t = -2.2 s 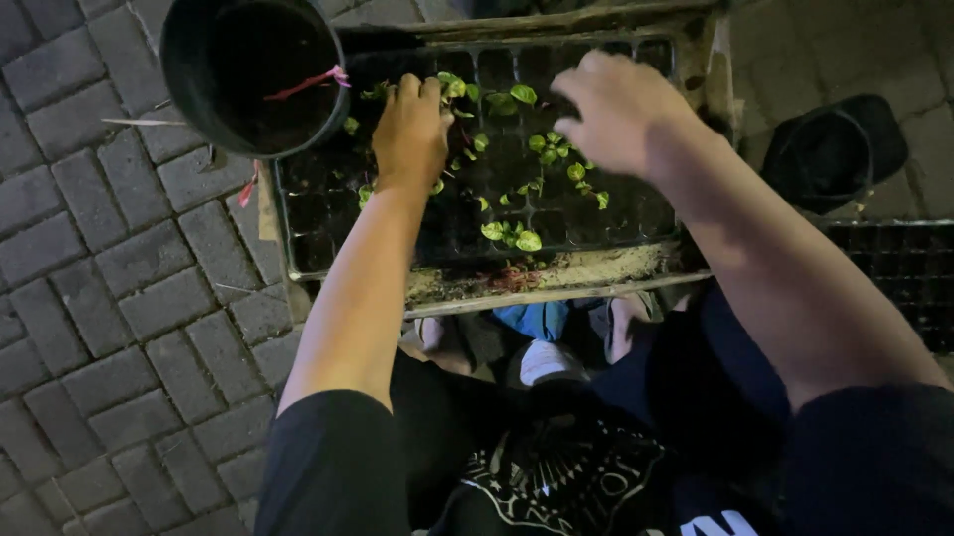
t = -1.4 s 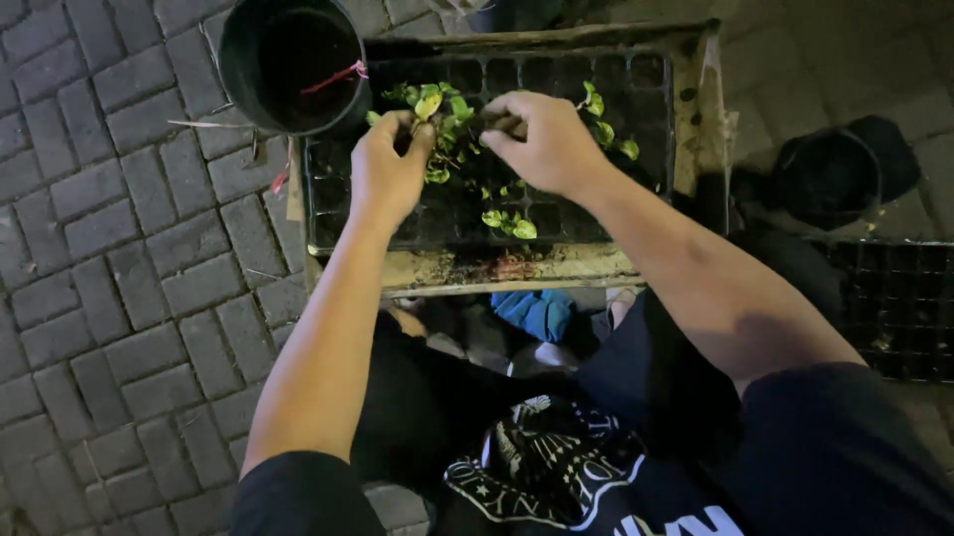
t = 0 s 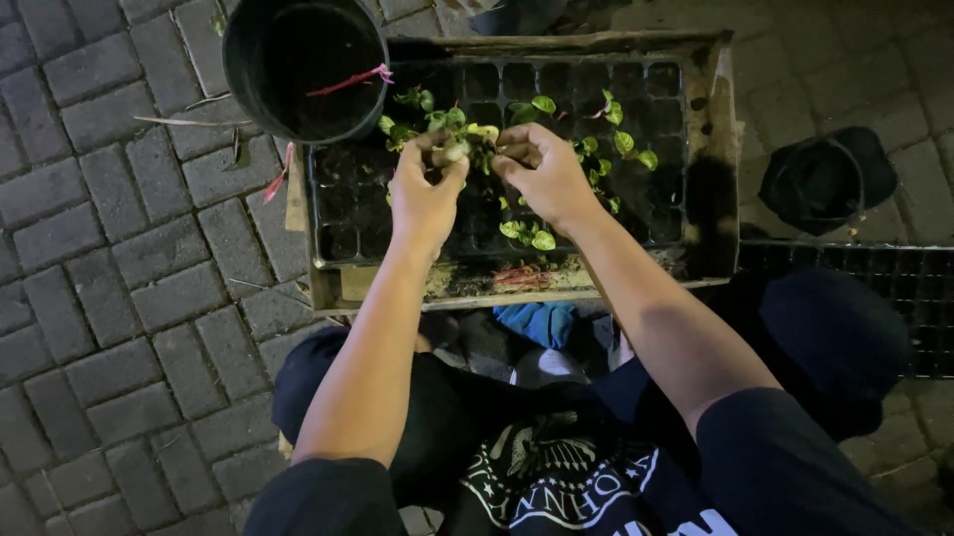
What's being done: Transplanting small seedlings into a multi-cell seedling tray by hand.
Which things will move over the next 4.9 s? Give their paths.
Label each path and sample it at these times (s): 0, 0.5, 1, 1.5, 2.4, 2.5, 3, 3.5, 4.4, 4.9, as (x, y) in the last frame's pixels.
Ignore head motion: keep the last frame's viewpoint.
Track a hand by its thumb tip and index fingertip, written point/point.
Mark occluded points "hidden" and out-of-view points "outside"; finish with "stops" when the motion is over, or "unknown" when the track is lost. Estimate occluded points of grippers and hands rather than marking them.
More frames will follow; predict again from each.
seedling with bluish-green leaves: (453, 146) (462, 131) (465, 128) (473, 142) (441, 227) (440, 227) (438, 234) (443, 229) (453, 219) (453, 219)
left hand: (457, 155)/(445, 139) (460, 149)/(451, 142) (459, 161)/(449, 144) (463, 182)/(456, 153) (428, 171)/(424, 155) (428, 172)/(424, 157) (423, 168)/(416, 154) (415, 156)/(404, 142) (417, 153)/(408, 137) (431, 159)/(425, 142)
right hand: (495, 161)/(499, 143) (495, 151)/(500, 134) (490, 151)/(489, 133) (485, 170)/(493, 167) (474, 234)/(459, 215) (474, 234)/(460, 214) (470, 234)/(474, 228) (488, 197)/(476, 186) (474, 124)/(464, 115) (490, 124)/(485, 121)

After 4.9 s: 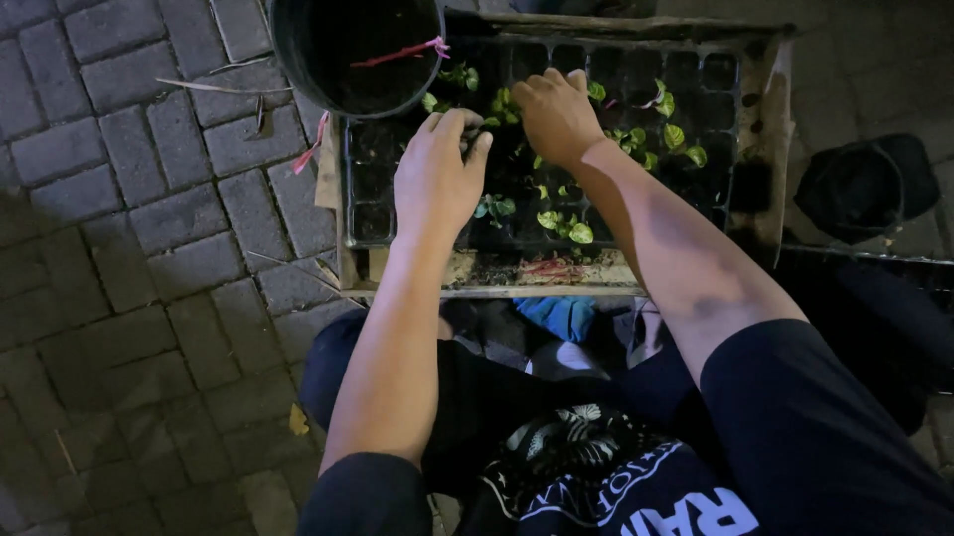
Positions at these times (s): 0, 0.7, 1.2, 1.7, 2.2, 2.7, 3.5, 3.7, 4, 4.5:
seedling with several round green leaves: (502, 107) (505, 104) (531, 73) (534, 108) (540, 119) (622, 144) (590, 132) (590, 132) (595, 130) (612, 131)
left hand: (481, 146)/(475, 128) (483, 148)/(475, 130) (485, 149)/(475, 131) (521, 153)/(513, 137) (512, 162)/(503, 150) (503, 149)/(501, 133) (502, 150)/(496, 136) (501, 149)/(495, 135) (499, 151)/(495, 135) (498, 141)/(494, 130)
right hand: (531, 111)/(526, 108) (526, 114)/(517, 108) (545, 94)/(544, 85) (546, 134)/(542, 118) (539, 155)/(544, 141) (609, 163)/(610, 157) (569, 154)/(577, 153) stops

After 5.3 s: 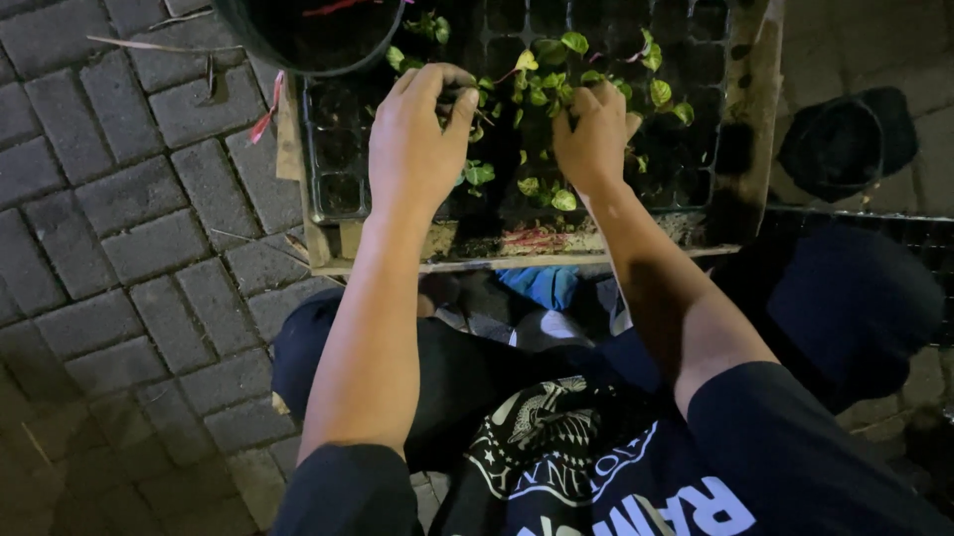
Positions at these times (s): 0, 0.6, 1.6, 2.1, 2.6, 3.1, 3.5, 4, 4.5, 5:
small thin green seedling: hidden hidden hidden hidden hidden hidden (465, 96) (465, 96) (501, 102) (597, 104)
left hand: (468, 101)/(464, 87) (473, 105)/(468, 92) (460, 97)/(452, 81) (457, 100)/(447, 83) (458, 99)/(449, 81) (457, 98)/(447, 84) (425, 117)/(423, 99) (436, 113)/(425, 99) (484, 125)/(479, 111) (541, 132)/(542, 114)
right hand: (561, 116)/(568, 107) (560, 117)/(566, 106) (539, 129)/(548, 129) (546, 112)/(562, 97) (549, 122)/(558, 110) (550, 123)/(560, 128) (543, 120)/(539, 105) (490, 120)/(489, 108) (521, 108)/(521, 92) (618, 114)/(609, 100)

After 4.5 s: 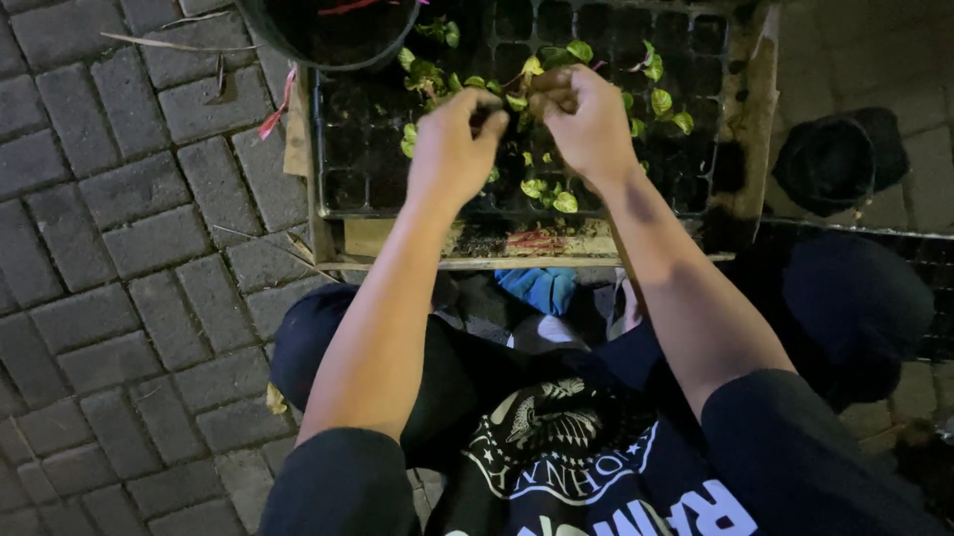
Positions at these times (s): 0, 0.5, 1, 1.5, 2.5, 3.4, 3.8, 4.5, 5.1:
small thin green seedling: (516, 100) (615, 101) (650, 104) (623, 141) (604, 159) (679, 153) stops
small green-leaved seedling: hidden hidden hidden hidden (486, 115) (555, 89) (581, 78) (568, 107) (564, 101)
left hand: (499, 121)/(494, 108) (555, 127)/(556, 110) (619, 131)/(621, 119) (509, 116)/(508, 101) (468, 111)/(468, 109) (532, 90)/(525, 67) (504, 94)/(508, 69) (544, 96)/(544, 84) (542, 108)/(540, 92)
right hand: (534, 106)/(534, 91) (628, 111)/(620, 98) (648, 127)/(665, 94) (619, 152)/(620, 150) (604, 172)/(598, 164) (555, 101)/(551, 86) (602, 89)/(594, 81) (570, 120)/(567, 98) (572, 105)/(575, 80)

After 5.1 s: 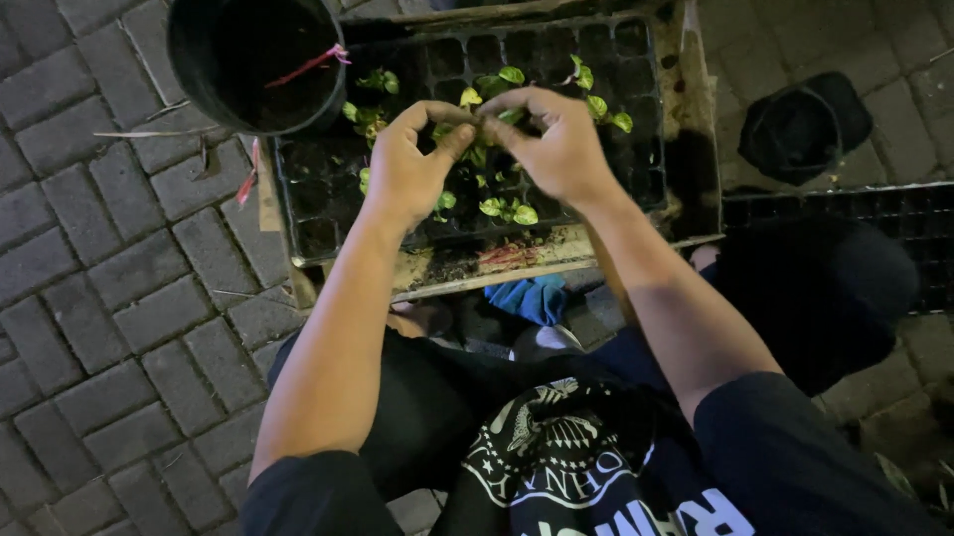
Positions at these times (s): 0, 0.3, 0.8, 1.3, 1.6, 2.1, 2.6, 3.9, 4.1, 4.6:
small green-leaved seedling: (486, 127) (628, 135) hidden hidden hidden hidden hidden hidden hidden (582, 190)
leafy light-green seedling: hidden hidden (421, 149) (421, 149) (421, 149) (421, 119) (453, 115) (457, 105) (424, 114) (414, 136)
left hand: (468, 136)/(463, 122) (439, 130)/(430, 119) (415, 130)/(401, 121) (418, 131)/(407, 118) (416, 130)/(406, 118) (417, 133)/(411, 104) (435, 125)/(436, 100) (456, 131)/(446, 109) (458, 130)/(424, 86) (407, 122)/(408, 108)
right hand: (494, 129)/(492, 107) (616, 142)/(623, 131) (580, 192)/(584, 196) (572, 203)/(571, 199) (576, 199)/(572, 203) (544, 160)/(543, 148) (470, 127)/(469, 110) (476, 127)/(477, 120) (460, 111)/(460, 100) (531, 140)/(528, 131)

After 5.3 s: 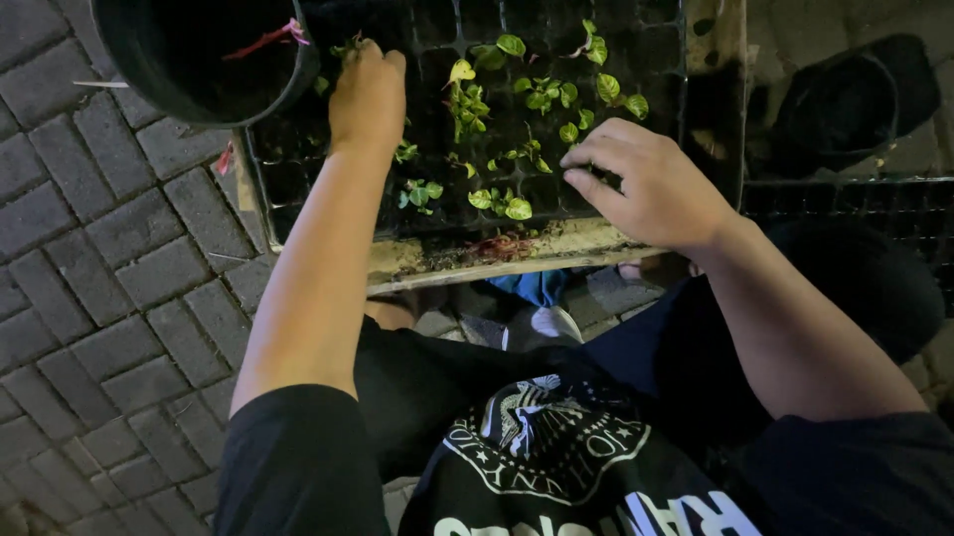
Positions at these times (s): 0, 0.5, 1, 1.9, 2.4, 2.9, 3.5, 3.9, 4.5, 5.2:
seedling with pink-red stems: hidden hidden hidden (337, 103) (337, 103) (337, 97) (422, 93) (459, 75) (438, 38) (433, 42)
left hand: (381, 85)/(385, 78) (392, 95)/(393, 93) (373, 107)/(370, 92) (325, 149)/(322, 129) (347, 157)/(351, 148) (335, 168)/(345, 143) (420, 131)/(407, 118) (412, 130)/(409, 122) (388, 153)/(371, 139) (381, 142)/(363, 129)
right hand: (573, 179)/(568, 164) (572, 178)/(566, 164) (567, 178)/(561, 161) (436, 195)/(418, 175) (403, 153)/(392, 119) (380, 113)/(380, 105) (443, 105)/(440, 96) (473, 97)/(468, 80) (450, 48)/(447, 26) (460, 49)/(458, 27)

